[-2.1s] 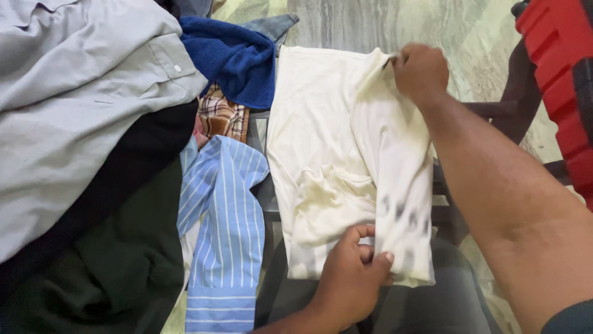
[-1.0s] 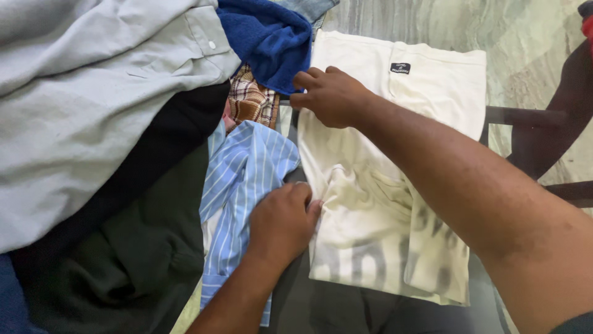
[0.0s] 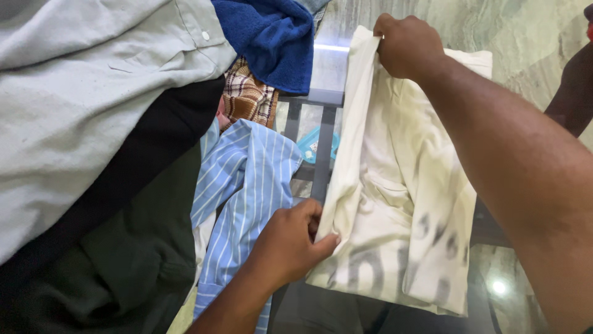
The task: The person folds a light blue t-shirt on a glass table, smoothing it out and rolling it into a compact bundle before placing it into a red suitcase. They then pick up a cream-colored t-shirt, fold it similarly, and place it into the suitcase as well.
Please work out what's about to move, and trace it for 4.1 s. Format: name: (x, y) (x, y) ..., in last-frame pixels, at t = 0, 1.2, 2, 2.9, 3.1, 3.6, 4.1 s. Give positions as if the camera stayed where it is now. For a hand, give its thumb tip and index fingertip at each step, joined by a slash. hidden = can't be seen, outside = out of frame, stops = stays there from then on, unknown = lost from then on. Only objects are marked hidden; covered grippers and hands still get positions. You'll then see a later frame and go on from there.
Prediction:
cream t-shirt: (400, 172) (444, 171) (438, 173) (436, 173) (437, 173) (444, 109) (450, 131)
left hand: (338, 238)/(324, 219) (494, 290)/(490, 267) (476, 287)/(481, 234) (477, 286)/(482, 235) (476, 280)/(481, 229) (483, 203)/(484, 156) (433, 232)/(449, 206)
right hand: (384, 43)/(379, 35) (481, 62)/(492, 42) (467, 70)/(474, 45) (470, 75)/(481, 70) (468, 79)/(501, 34) (426, 120)/(430, 98) (453, 130)/(480, 96)

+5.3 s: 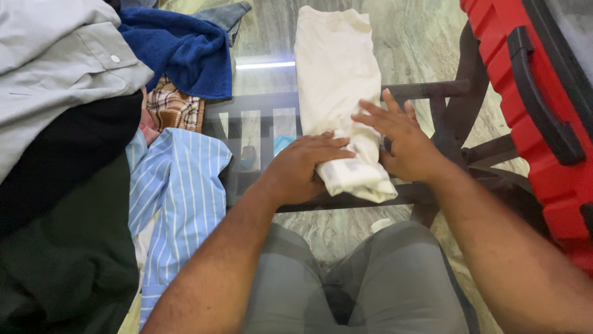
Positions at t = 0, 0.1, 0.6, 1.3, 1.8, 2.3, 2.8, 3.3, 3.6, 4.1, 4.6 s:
cream t-shirt: (341, 102) (340, 101) (338, 99) (335, 108) (335, 108) (337, 108) (338, 107) (335, 121) (333, 121) (332, 119) (341, 124)
left hand: (332, 186)/(353, 156) (333, 178)/(348, 150) (339, 150)/(334, 130) (331, 140)/(326, 117) (322, 142)/(313, 130) (329, 158)/(332, 136) (327, 167)/(327, 131) (325, 139)/(318, 129) (324, 136)/(308, 118) (327, 185)/(334, 124) (324, 148)/(322, 129)
right hand: (378, 158)/(355, 121) (368, 170)/(351, 132) (349, 171)/(355, 124) (356, 133)/(362, 113) (354, 151)/(346, 138) (344, 179)/(340, 124) (370, 168)/(353, 118) (374, 121)/(368, 108) (367, 128)/(381, 93) (354, 177)/(348, 113) (371, 171)/(362, 103)

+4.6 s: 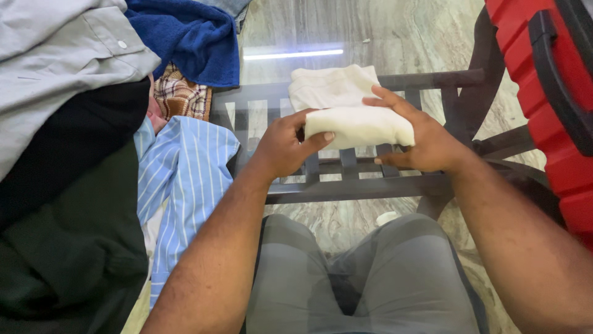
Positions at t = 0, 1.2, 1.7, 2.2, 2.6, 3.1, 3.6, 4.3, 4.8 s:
cream t-shirt: (350, 114) (352, 111) (354, 122) (341, 105) (344, 103) (348, 103) (342, 113) (346, 125) (358, 104)
left hand: (332, 138)/(330, 119) (329, 129)/(295, 84) (336, 136)/(322, 90) (307, 107)/(286, 80) (331, 135)/(298, 82) (331, 133)/(297, 77) (336, 132)/(327, 97) (313, 115)/(332, 108) (294, 60)/(357, 74)
right hand: (380, 163)/(372, 92) (385, 113)/(395, 88) (386, 110)/(399, 81) (376, 141)/(369, 145) (398, 99)/(407, 89) (365, 141)/(381, 97) (371, 119)/(385, 102) (391, 110)/(372, 105) (398, 78)/(383, 74)

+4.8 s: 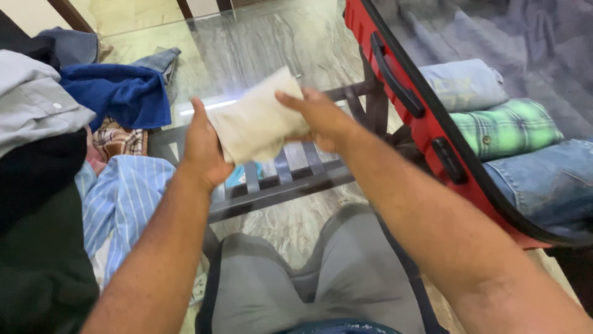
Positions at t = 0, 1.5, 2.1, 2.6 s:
cream t-shirt: (258, 119) (436, 47) (439, 62) hidden
left hand: (195, 95)/(253, 97) (413, 50)/(413, 47) (409, 25)/(396, 8) (74, 131)/(112, 86)
right hand: (277, 95)/(276, 94) (440, 59)/(463, 34) (449, 29)/(441, 43) outside

